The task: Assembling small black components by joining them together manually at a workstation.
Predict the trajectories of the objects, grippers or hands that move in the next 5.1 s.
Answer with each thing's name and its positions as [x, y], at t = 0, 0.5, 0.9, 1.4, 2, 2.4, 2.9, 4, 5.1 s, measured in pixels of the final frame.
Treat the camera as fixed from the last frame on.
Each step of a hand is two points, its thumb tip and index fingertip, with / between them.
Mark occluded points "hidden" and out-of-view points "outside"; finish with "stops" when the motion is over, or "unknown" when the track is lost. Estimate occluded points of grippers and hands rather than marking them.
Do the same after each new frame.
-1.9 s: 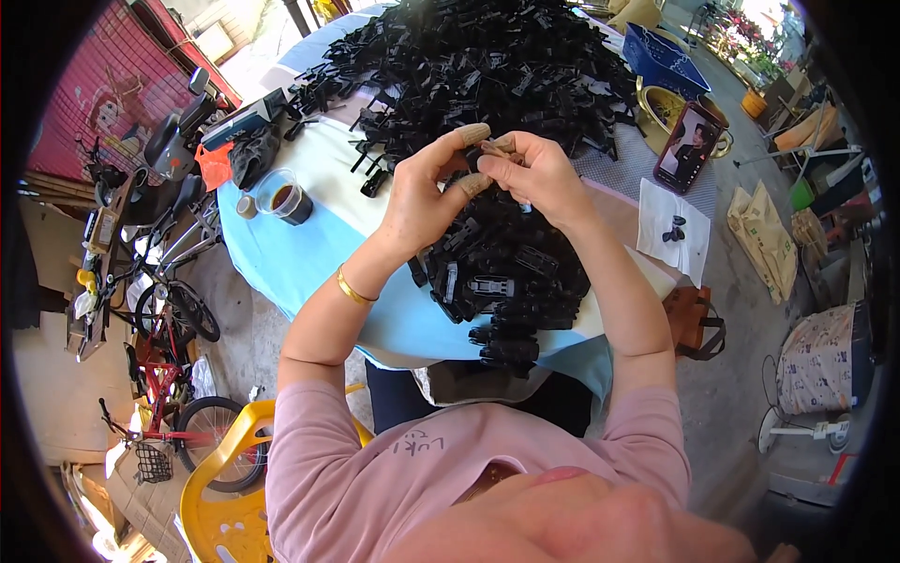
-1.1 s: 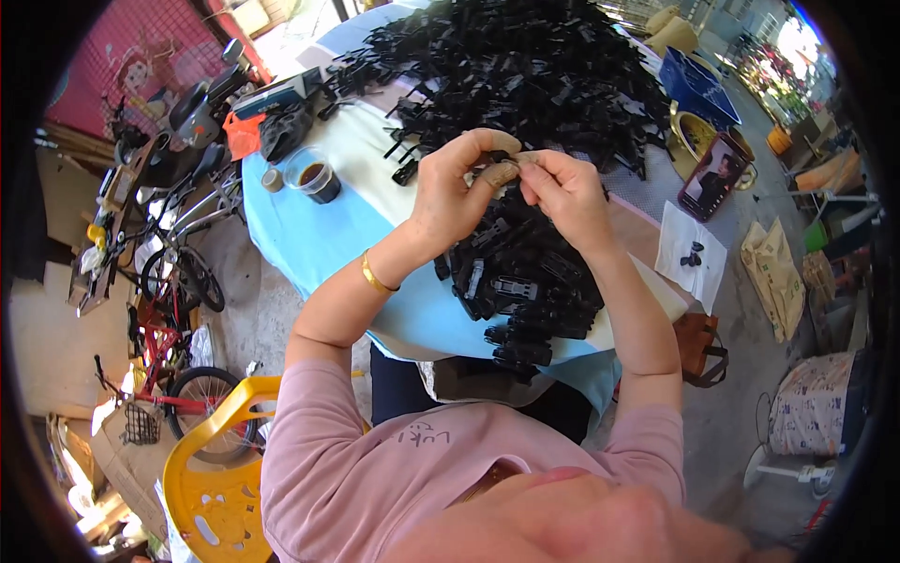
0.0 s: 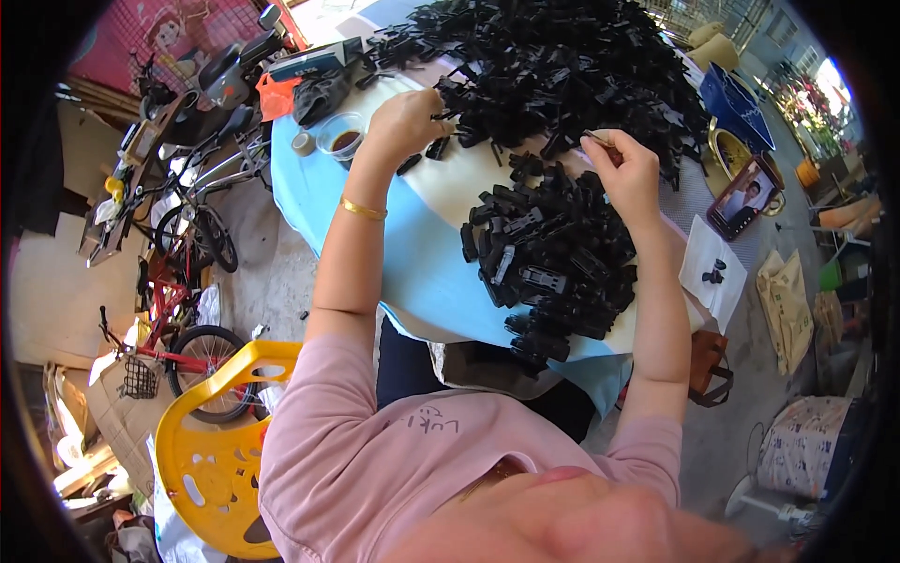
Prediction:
bundle of thin metal pins: [598, 141] [582, 148] [564, 156] [597, 159] [576, 167] [574, 156] [619, 196] [586, 160] [569, 155]
black plastic toy car chassis: hidden [448, 109] [520, 133] [571, 144] [553, 134] [554, 142] hidden hidden hidden
black plastic toy car chassis: hidden hidden hidden hidden hidden hidden hidden [559, 147] [536, 149]
left hand: [445, 129]/[434, 110] [443, 122]/[461, 88] [547, 148]/[547, 108] [539, 176]/[563, 131] [548, 146]/[548, 129] [557, 156]/[557, 134] [556, 190]/[568, 124] [548, 160]/[560, 130] [549, 161]/[551, 136]
right hand: [589, 142]/[593, 137] [568, 152]/[575, 143] [542, 175]/[553, 156] [577, 156]/[569, 149] [579, 150]/[563, 147] [572, 157]/[561, 162] [618, 140]/[604, 150] [565, 166]/[568, 159] [566, 157]/[554, 160]

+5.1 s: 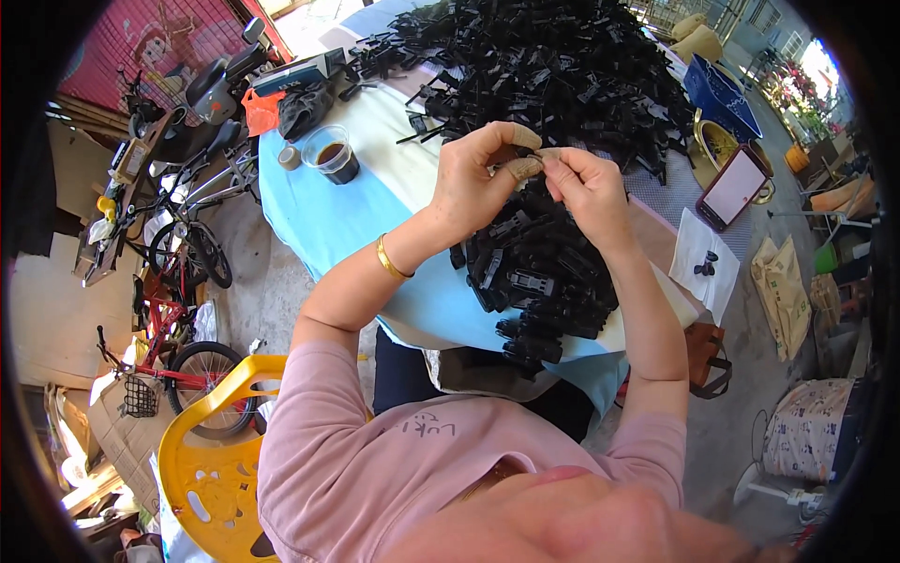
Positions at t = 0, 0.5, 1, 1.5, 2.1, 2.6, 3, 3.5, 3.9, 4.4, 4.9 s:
bundle of thin metal pins: [548, 159] [549, 153] [547, 150] [591, 198] [572, 196] [555, 165] [595, 203] [551, 153] [581, 200] [576, 204] [548, 159]
black plastic toy car chassis: [515, 155] [524, 140] [525, 149] [557, 157] [538, 145] [524, 156] hidden hidden hidden hidden hidden
black plastic toy car chassis: hidden hidden hidden hidden hidden hidden hidden [485, 142] [543, 146] [539, 154] [524, 143]
left hand: [529, 166]/[529, 141] [527, 153]/[533, 127] [518, 156]/[526, 138] [524, 168]/[529, 132] [534, 163]/[527, 151] [537, 170]/[535, 150] [526, 167]/[527, 110] [476, 149]/[492, 137] [537, 164]/[540, 143] [539, 173]/[551, 137] [533, 165]/[529, 132]
right hand: [545, 161]/[533, 164] [555, 154]/[541, 158] [547, 157]/[540, 153] [571, 154]/[566, 141] [564, 159]/[553, 158] [552, 167]/[543, 170] [581, 144]/[570, 151] [556, 149]/[555, 150] [564, 145]/[562, 126] [568, 151]/[554, 139] [551, 159]/[537, 157]

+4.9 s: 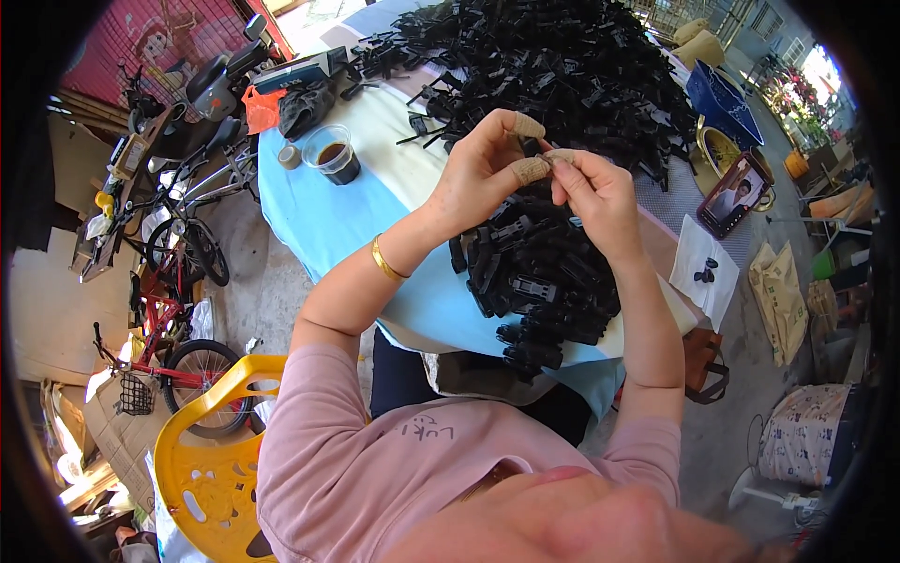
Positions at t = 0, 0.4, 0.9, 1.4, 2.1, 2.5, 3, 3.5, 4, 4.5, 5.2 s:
bundle of thin metal pins: [554, 163] [578, 211] [582, 172] [580, 213] [555, 165] [597, 202] [556, 154] [587, 207] [585, 210] [556, 164] [564, 157]
black plastic toy car chassis: [530, 146] [534, 147] [552, 188] [543, 148] [523, 163] hidden hidden hidden hidden hidden hidden
black plastic toy car chassis: hidden hidden hidden hidden hidden hidden [497, 134] [552, 145] [537, 144] [527, 150] [507, 132]
left hand: [539, 168]/[536, 136] [543, 169]/[536, 127] [524, 217]/[545, 161] [542, 171]/[532, 158] [543, 173]/[539, 152] [484, 118]/[482, 98] [502, 137]/[503, 128] [535, 161]/[541, 162] [542, 162]/[535, 145] [539, 169]/[536, 136] [503, 118]/[517, 100]
right hand: [558, 164]/[543, 161] [562, 158]/[551, 154] [562, 184]/[556, 167] [570, 163]/[558, 156] [553, 168]/[544, 171] [586, 140]/[575, 147] [560, 153]/[555, 154] [562, 152]/[551, 133] [570, 156]/[558, 142] [559, 167]/[549, 164] [552, 168]/[558, 158]

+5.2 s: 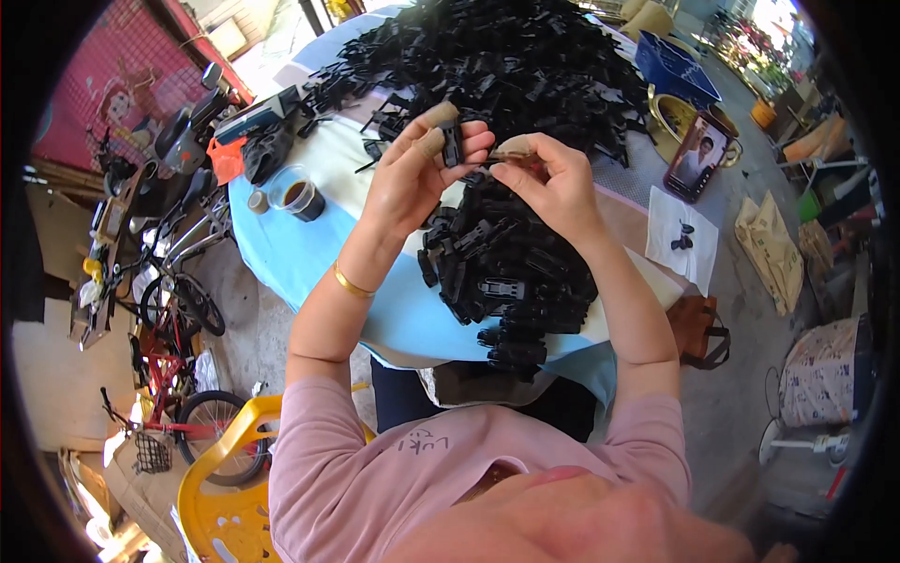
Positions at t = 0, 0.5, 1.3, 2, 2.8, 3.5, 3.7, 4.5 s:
bundle of thin metal pins: [509, 156] [515, 163] [499, 167] [508, 153] [517, 164] [500, 166] [504, 169] [547, 212]
black plastic toy car chassis: [451, 144] [492, 170] [467, 169] hidden hidden hidden hidden hidden
black plastic toy car chassis: hidden hidden hidden [424, 146] [491, 166] [479, 156] [472, 173] [504, 179]
left hand: [444, 131]/[457, 110] [504, 191]/[504, 150] [487, 179]/[473, 156] [422, 151]/[426, 136] [489, 185]/[486, 171] [487, 177]/[479, 147] [486, 177]/[482, 162] [498, 192]/[509, 144]
right hand: [499, 169]/[504, 158] [503, 168]/[508, 157] [499, 169]/[486, 170] [513, 152]/[509, 156] [501, 169]/[490, 147] [502, 167]/[493, 167] [502, 170]/[491, 172] [511, 168]/[515, 150]

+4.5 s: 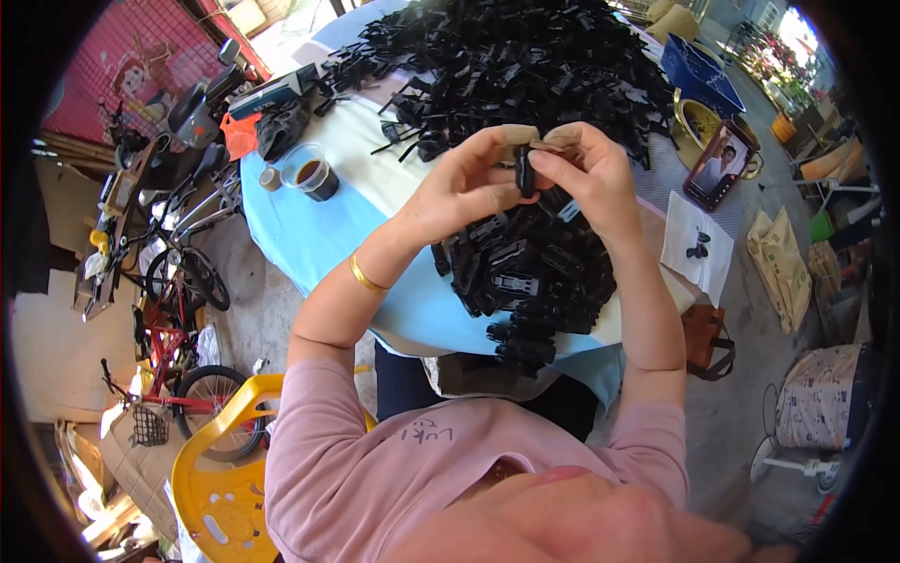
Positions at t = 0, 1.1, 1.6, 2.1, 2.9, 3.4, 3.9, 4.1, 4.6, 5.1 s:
bundle of thin metal pins: [567, 208] [569, 205] [531, 146] [492, 190] [540, 165] [544, 202] [523, 156] [523, 159] [538, 160] [560, 217]
black plastic toy car chassis: hidden hidden [441, 139] [499, 133] [513, 143] [506, 141] [496, 149] [490, 163] [489, 144] [503, 149]
left hand: [518, 183]/[532, 135] [520, 186]/[512, 127] [432, 148]/[438, 130] [486, 130]/[500, 109] [516, 174]/[511, 112] [501, 154]/[506, 126] [508, 160]/[504, 133] [505, 161]/[504, 140] [470, 125]/[494, 107] [513, 171]/[515, 131]
right hand: [532, 160]/[537, 142] [552, 143]/[536, 147] [535, 141]/[528, 145] [496, 199]/[497, 178] [521, 156]/[523, 153] [527, 152]/[519, 156] [526, 159]/[515, 159] [524, 162]/[514, 165] [523, 166]/[529, 154] [529, 153]/[516, 150]

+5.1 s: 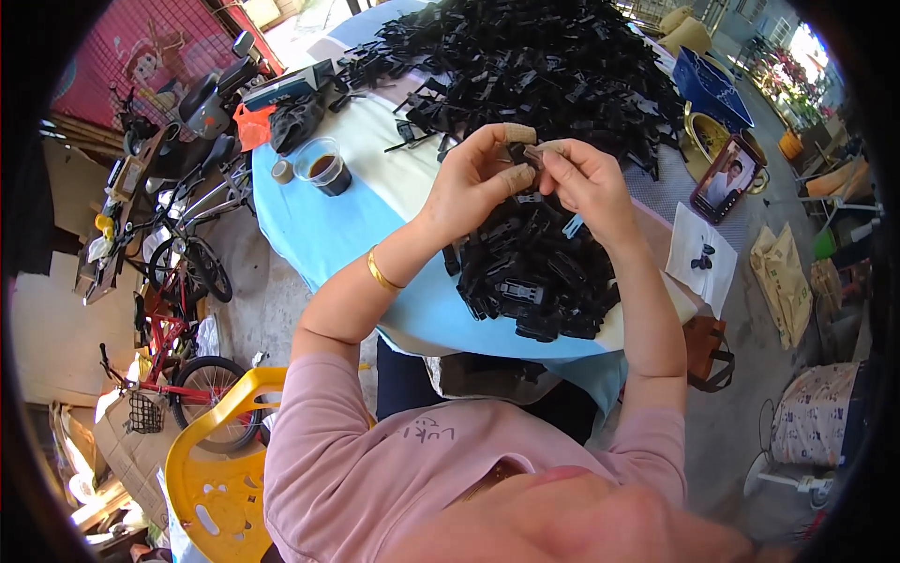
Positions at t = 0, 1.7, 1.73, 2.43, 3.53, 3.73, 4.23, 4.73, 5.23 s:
bundle of thin metal pins: [571, 222] [532, 165] [528, 165] [565, 220] [538, 167] [529, 160] [555, 163] [563, 221] [552, 222]
black plastic toy car chassis: hidden [495, 144] [498, 154] [523, 150] [506, 167] [511, 150] [524, 168] [510, 148] [505, 160]
left hand: [528, 176]/[531, 136] [482, 149]/[486, 138] [491, 156]/[496, 147] [526, 170]/[524, 118] [520, 171]/[522, 150] [516, 161]/[515, 124] [515, 154]/[528, 133] [522, 168]/[525, 132] [516, 175]/[518, 151]
right hand: [544, 158]/[531, 155] [527, 177]/[526, 152] [526, 180]/[522, 155] [539, 157]/[536, 165] [535, 170]/[523, 176] [533, 162]/[520, 163] [537, 172]/[543, 153] [541, 161]/[525, 159] [532, 167]/[519, 168]

